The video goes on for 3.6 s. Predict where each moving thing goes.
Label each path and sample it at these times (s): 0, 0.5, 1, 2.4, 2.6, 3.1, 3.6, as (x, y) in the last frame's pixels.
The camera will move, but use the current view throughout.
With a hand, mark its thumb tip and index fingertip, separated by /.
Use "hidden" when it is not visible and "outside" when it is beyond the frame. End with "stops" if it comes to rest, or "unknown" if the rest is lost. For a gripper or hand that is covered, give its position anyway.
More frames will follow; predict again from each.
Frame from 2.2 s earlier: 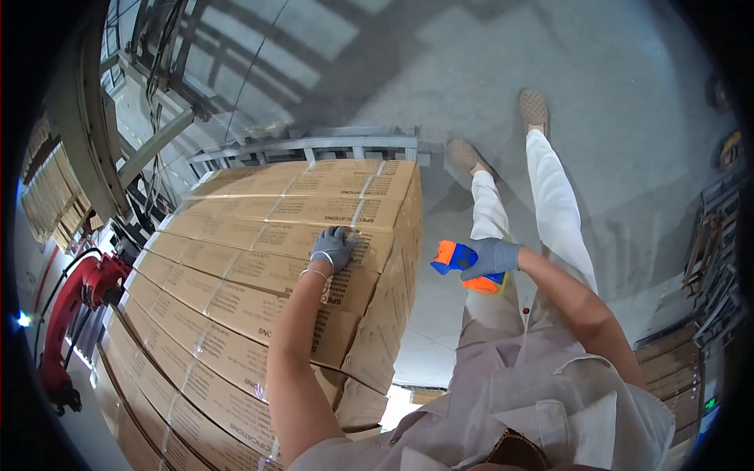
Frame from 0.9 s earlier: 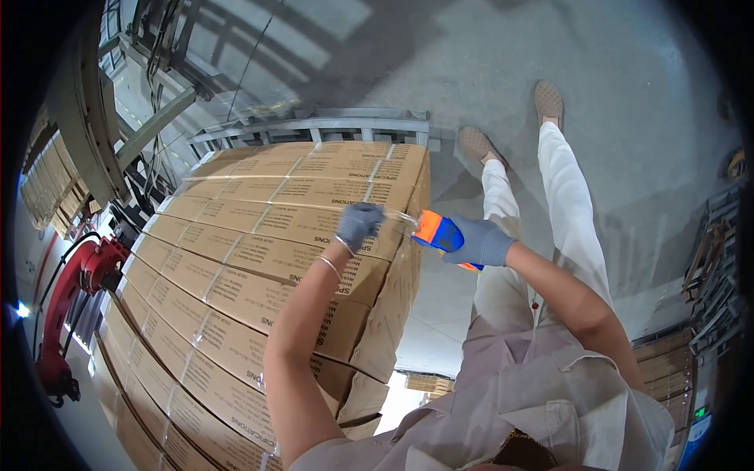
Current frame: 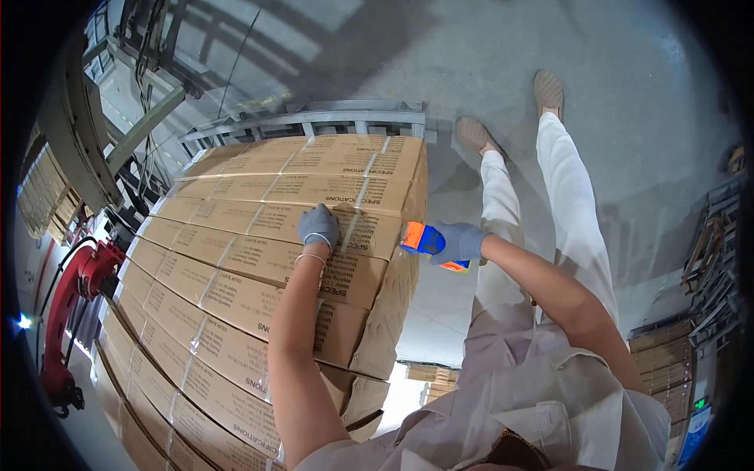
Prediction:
orange and blue tape dispenser: (432, 244) (428, 248) (441, 266) (493, 237) (528, 223) (541, 210) (525, 199)
left hand: (334, 218)/(321, 216) (369, 244)/(341, 222) (383, 258)/(356, 223) (385, 283)/(391, 267) (435, 277)/(429, 252) (388, 229)/(348, 218) (372, 216)/(333, 207)
right hand: (434, 265)/(436, 237) (435, 270)/(438, 242) (445, 286)/(448, 261) (491, 255)/(491, 230) (522, 243)/(520, 217) (539, 219)/(532, 193) (524, 211)/(521, 185)

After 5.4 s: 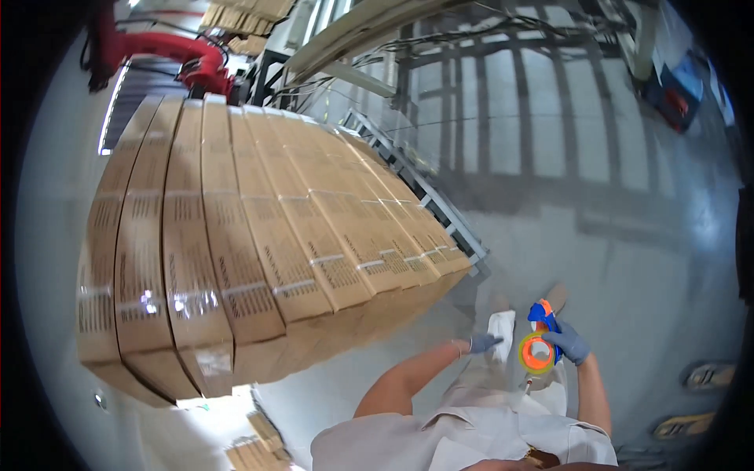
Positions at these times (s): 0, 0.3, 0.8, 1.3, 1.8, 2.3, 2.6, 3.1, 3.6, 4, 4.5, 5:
orange and blue tape dispenser: (540, 339) (547, 363) (538, 422) (605, 435) (660, 435) (688, 395) (702, 359) (713, 330) hidden hidden hidden hidden
left hand: (497, 337)/(491, 331) (490, 367)/(491, 359) (488, 426)/(487, 420) (537, 421)/(536, 411) (582, 399)/(580, 389) (598, 370)/(591, 360) (617, 337)/(606, 329) (651, 313)/(639, 307) (688, 275)/(675, 277) (721, 229)/(715, 222) unknown
right hand: (542, 337)/(541, 324) (555, 358)/(549, 344) (542, 416)/(538, 410) (612, 431)/(605, 427) (674, 419)/(663, 416) (697, 350)/(684, 350) (703, 310)/(690, 313) (716, 316)/(707, 316) unknown

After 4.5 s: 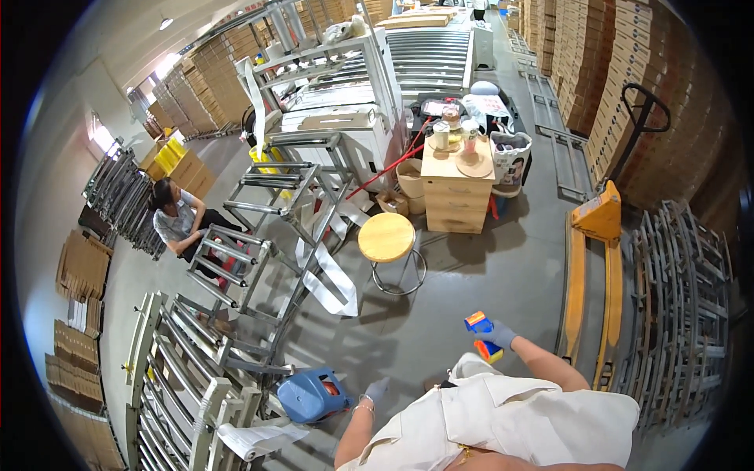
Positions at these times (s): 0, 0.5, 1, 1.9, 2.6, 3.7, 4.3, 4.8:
orange and blue tape dispenser: (484, 337) (449, 203) (438, 161) stops
round cardboard disc: (474, 164) (474, 164) (474, 164) (482, 175) (487, 170) (420, 174) (376, 188) (413, 155)
left hand: (390, 385)/(388, 384) (384, 365)/(382, 364) (392, 261)/(395, 262) (387, 260)/(392, 258) (400, 238)/(392, 238) (378, 209)/(391, 215) (367, 219)/(370, 219) (370, 228)/(374, 229)
right hand: (476, 336)/(479, 333) (446, 211)/(451, 199) (437, 168)/(435, 162) (473, 190)/(480, 177) (481, 184)/(485, 170) (435, 165)/(434, 164) (385, 182)/(387, 180) (385, 170)/(384, 172)

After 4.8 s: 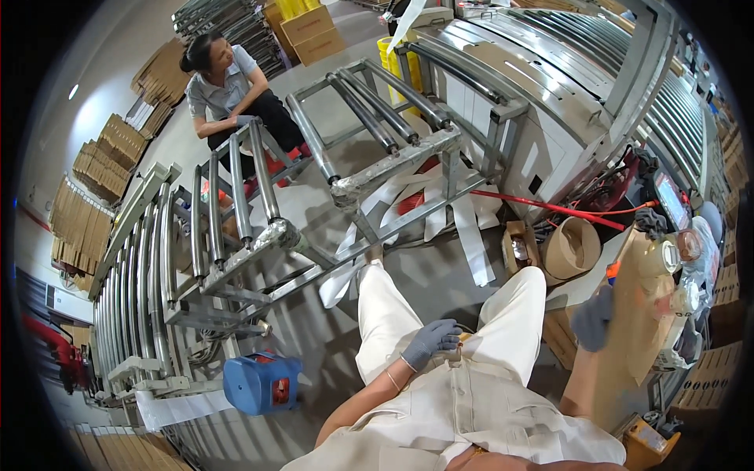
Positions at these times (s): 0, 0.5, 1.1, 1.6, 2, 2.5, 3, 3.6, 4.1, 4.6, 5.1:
round cardboard disc: (624, 330) (494, 302) (401, 269) (339, 336) (338, 343) (325, 339) (325, 362) (322, 380) (299, 406) (307, 399) (314, 406)
red broom: (530, 203) (530, 203) (530, 203) (538, 217) (532, 211) (531, 214) (521, 186) (504, 207) (504, 225) (536, 236) (535, 268)
long white paper strips: (348, 257) (348, 257) (348, 257) (348, 257) (348, 257) (354, 262) (337, 279) (328, 293) (345, 291) (385, 268) (402, 265)
left hand: (449, 324)/(455, 322) (444, 330)/(449, 317) (368, 268)/(374, 269) (322, 342)/(328, 342) (322, 350)/(324, 347) (313, 345)/(310, 340) (315, 369)/(313, 364) (312, 387)/(310, 383) (290, 414)/(284, 409) (295, 404)/(292, 399) (301, 410)/(296, 404)
right hand: (560, 294)/(554, 282) (541, 301)/(531, 292) (495, 255)/(497, 256) (552, 217)/(551, 210) (549, 213)/(551, 206) (554, 219)/(554, 211) (533, 196)/(524, 186) (528, 213)/(515, 203) (528, 227)/(511, 217) (572, 231)/(559, 224) (545, 274)/(534, 265)

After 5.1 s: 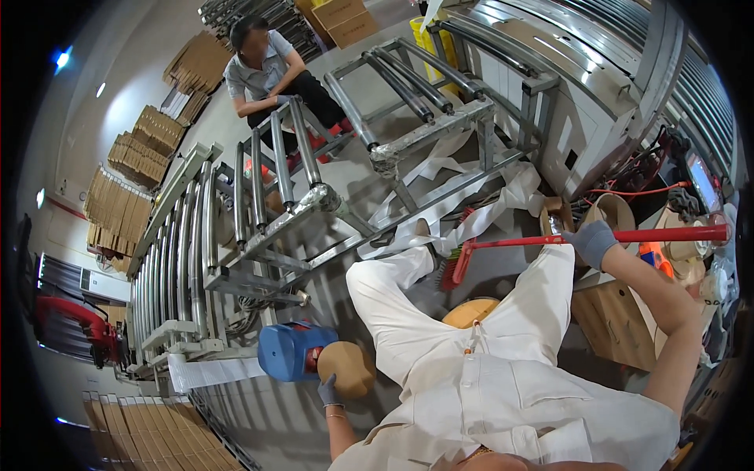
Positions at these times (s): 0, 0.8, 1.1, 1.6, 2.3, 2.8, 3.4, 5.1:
round cardboard disc: (346, 370) (359, 362) (366, 365) (372, 372) (373, 372) (374, 376) (380, 376) (374, 388)
red broom: (571, 239) (560, 286) (553, 286) (547, 265) (560, 255) (554, 233) (598, 231) (543, 236)
long white paper strips: (442, 230) (453, 214) (462, 199) (445, 197) (424, 222) (428, 207) (443, 190) (429, 212)
left hand: (333, 374)/(329, 368) (347, 366)/(344, 359) (352, 369)/(353, 365) (358, 374)/(356, 371) (360, 374)/(359, 371) (360, 378)/(358, 374) (370, 380)/(366, 375) (366, 390)/(364, 386)
right hand: (580, 243)/(570, 235) (575, 300)/(566, 281) (567, 305)/(563, 286) (553, 273)/(548, 260) (570, 265)/(561, 248) (557, 237)/(551, 226) (608, 239)/(600, 227) (539, 237)/(538, 231)

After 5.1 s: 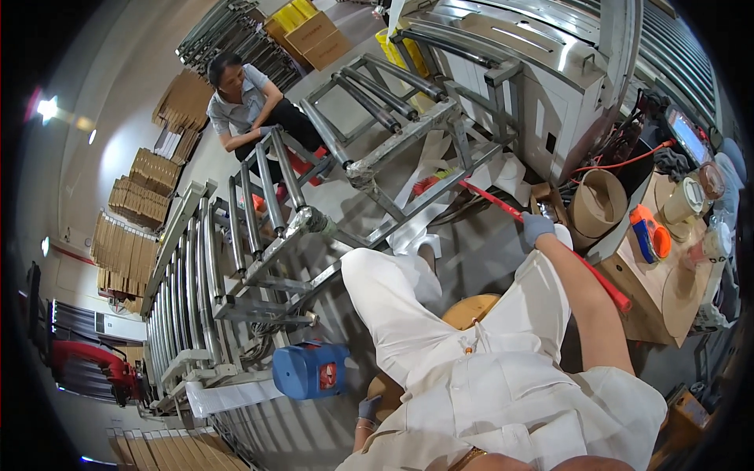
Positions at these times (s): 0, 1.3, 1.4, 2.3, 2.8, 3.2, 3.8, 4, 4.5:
round cardboard disc: (388, 396) (394, 393) (397, 397) (438, 268) (447, 260) (443, 240) (486, 189) (492, 186) (471, 193)
red broom: (530, 224) (568, 219) (558, 222) (546, 207) (530, 210) (557, 191) (542, 225) (533, 230) (533, 212)
long white paper strips: (418, 218) (421, 197) (427, 194) (429, 189) (436, 181) (442, 181) (443, 191) (445, 193) (430, 201)
left hand: (380, 397)/(378, 394) (389, 391)/(389, 388) (392, 393)/(391, 391) (432, 262)/(431, 262) (435, 254)/(434, 257) (430, 246)/(435, 246) (477, 197)/(478, 196) (484, 194)/(486, 193) (457, 197)/(457, 196)
right hand: (527, 226)/(525, 220) (582, 228)/(570, 215) (570, 230)/(560, 217) (573, 221)/(568, 209) (576, 229)/(574, 214) (632, 207)/(622, 191) (607, 222)/(597, 212) (593, 237)/(584, 225) (579, 207)/(568, 197)

